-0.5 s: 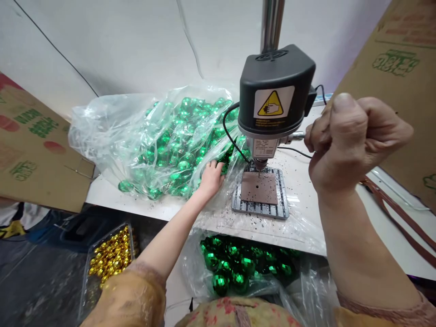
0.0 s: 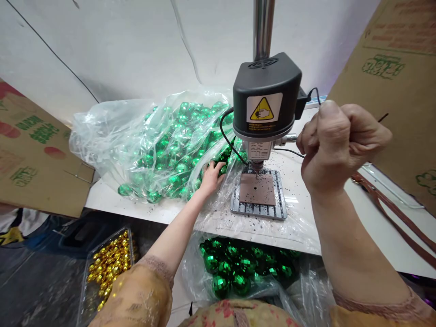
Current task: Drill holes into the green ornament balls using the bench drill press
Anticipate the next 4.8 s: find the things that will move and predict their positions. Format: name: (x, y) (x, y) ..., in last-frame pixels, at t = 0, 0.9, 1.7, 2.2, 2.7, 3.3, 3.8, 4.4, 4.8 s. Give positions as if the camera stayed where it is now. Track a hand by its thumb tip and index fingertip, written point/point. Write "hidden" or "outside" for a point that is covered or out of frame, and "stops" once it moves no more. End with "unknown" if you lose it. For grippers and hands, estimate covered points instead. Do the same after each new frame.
green faceted ornament ball: (221, 167) (247, 182) (254, 184) (255, 183) (255, 183) (255, 184) (255, 183) hidden hidden
left hand: (223, 173)/(226, 164) (252, 187)/(247, 175) (261, 187)/(254, 175) (263, 188)/(254, 175) (263, 188)/(254, 175) (262, 188)/(255, 175) (263, 188)/(255, 175) (281, 279)/(278, 250) (215, 188)/(221, 178)
right hand: (325, 105)/(319, 147) (329, 106)/(316, 148) (326, 83)/(323, 132) (320, 117)/(319, 157) (320, 135)/(320, 170) (308, 149)/(322, 178) (313, 132)/(322, 168) (326, 95)/(324, 141) (326, 99)/(325, 143)

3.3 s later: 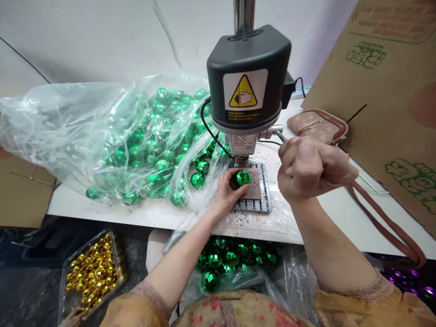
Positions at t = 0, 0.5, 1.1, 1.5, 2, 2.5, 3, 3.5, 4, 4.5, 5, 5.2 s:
green faceted ornament ball: (198, 180) (198, 180) (198, 180) (199, 181) (219, 188) (233, 180) (239, 179) stops
drill press feed lever: (279, 135) (279, 133) (278, 133) (279, 133) (280, 132) (293, 131) (292, 128) (299, 129) (287, 130) (285, 134) (283, 138) (283, 130)
left hand: (249, 184)/(241, 170) (249, 183)/(241, 170) (266, 274)/(263, 246) (200, 185)/(206, 174) (222, 191)/(215, 174) (235, 185)/(235, 169) (241, 184)/(237, 169) (248, 184)/(239, 170) stops
right hand: (296, 144)/(309, 175) (302, 124)/(309, 166) (322, 75)/(314, 134) (320, 81)/(315, 137) (319, 83)/(314, 139) (326, 80)/(307, 143) (321, 87)/(306, 139) (347, 78)/(311, 143) (315, 111)/(308, 159) (301, 141)/(307, 173) (287, 159)/(299, 185) (308, 112)/(304, 158)

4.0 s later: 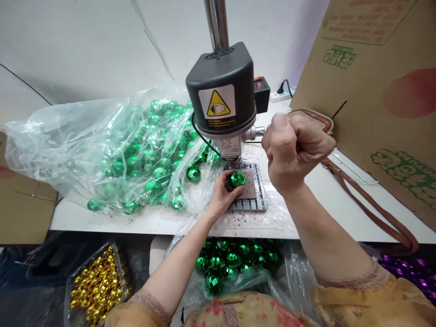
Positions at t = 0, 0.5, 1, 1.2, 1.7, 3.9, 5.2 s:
green faceted ornament ball: (236, 180) (236, 180) (236, 181) (235, 180) (262, 259) hidden hidden
green faceted ornament ball: (193, 174) (193, 174) (193, 174) (193, 174) (193, 174) (193, 174) (212, 182)
left hand: (244, 185)/(234, 172) (243, 185)/(234, 171) (243, 186)/(235, 172) (243, 184)/(234, 171) (261, 273)/(269, 258) (178, 219)/(189, 213) (206, 177)/(208, 171)
right hand: (277, 115)/(283, 155) (273, 140)/(285, 169) (266, 157)/(281, 180) (273, 116)/(279, 156) (273, 81)/(289, 124) unknown

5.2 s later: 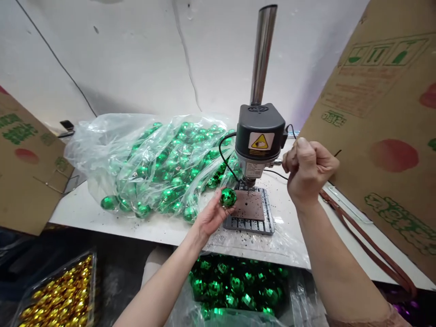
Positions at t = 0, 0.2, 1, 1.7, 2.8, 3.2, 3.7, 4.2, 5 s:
green faceted ornament ball: (228, 198) (231, 204) (240, 196) (245, 196) (249, 199) (249, 199) (250, 199) (250, 242) hidden
left hand: (225, 192)/(225, 187) (239, 205)/(227, 196) (241, 194)/(235, 188) (248, 199)/(242, 190) (253, 205)/(246, 193) (253, 206)/(247, 193) (253, 206)/(247, 193) (256, 256)/(258, 241) (210, 189)/(217, 183)
right hand: (299, 140)/(299, 167) (298, 140)/(297, 167) (301, 141)/(297, 168) (301, 141)/(298, 169) (296, 161)/(298, 187) (293, 169)/(298, 192) (288, 175)/(299, 199) (298, 140)/(301, 169) (298, 141)/(300, 168)

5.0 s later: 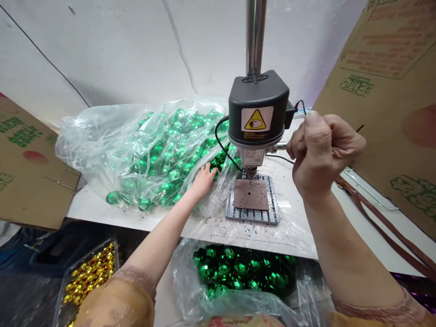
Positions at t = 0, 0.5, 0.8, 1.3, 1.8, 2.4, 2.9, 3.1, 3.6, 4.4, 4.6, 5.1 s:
green faceted ornament ball: (212, 170) (237, 187) (240, 186) (247, 185) (250, 188) (250, 189) (251, 189) (251, 189) (250, 190) hidden hidden hidden
green faceted ornament ball: hidden hidden hidden hidden hidden hidden hidden hidden hidden hidden (209, 171) (235, 196)
left hand: (211, 178)/(218, 171) (232, 182)/(229, 173) (241, 185)/(236, 178) (249, 187)/(244, 177) (254, 194)/(248, 180) (255, 194)/(249, 181) (255, 194)/(249, 181) (255, 194)/(249, 180) (255, 195)/(248, 183) (211, 178)/(211, 178) (214, 177)/(216, 170) (239, 200)/(240, 190)
right hand: (307, 115)/(308, 152) (309, 114)/(306, 151) (310, 115)/(306, 152) (310, 116)/(308, 154) (309, 121)/(305, 158) (305, 142)/(309, 175) (300, 154)/(304, 181) (299, 158)/(304, 184) (306, 125)/(311, 161) (311, 120)/(310, 157) (308, 121)/(306, 157) (308, 122)/(310, 158)

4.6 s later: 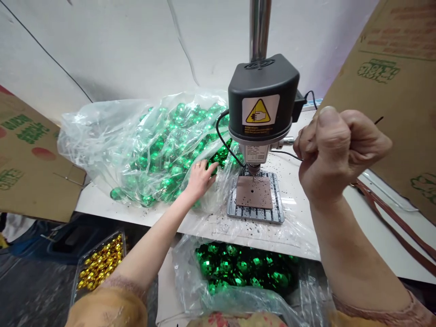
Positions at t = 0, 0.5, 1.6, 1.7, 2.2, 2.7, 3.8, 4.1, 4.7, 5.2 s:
green faceted ornament ball: (211, 168) (237, 194) (246, 179) (248, 181) (252, 183) (254, 186) (254, 187) (254, 186) (253, 185) (249, 189)
drill press feed lever: (290, 142) (292, 140) (294, 141) (294, 141) (294, 140) (293, 139) (291, 144) (292, 145) (292, 148) (297, 136)
left hand: (215, 174)/(218, 166) (241, 198)/(243, 188) (248, 180)/(243, 170) (250, 182)/(245, 171) (257, 190)/(249, 176) (259, 194)/(252, 178) (260, 193)/(252, 178) (260, 193)/(252, 178) (259, 193)/(252, 178) (256, 194)/(244, 182)
right hand: (321, 112)/(317, 155) (322, 113)/(321, 156) (320, 121)/(324, 159) (321, 122)/(323, 159) (321, 121)/(322, 161) (323, 100)/(321, 146) (309, 149)/(317, 180) (304, 158)/(317, 185) (294, 174)/(310, 194) (315, 74)/(317, 120)

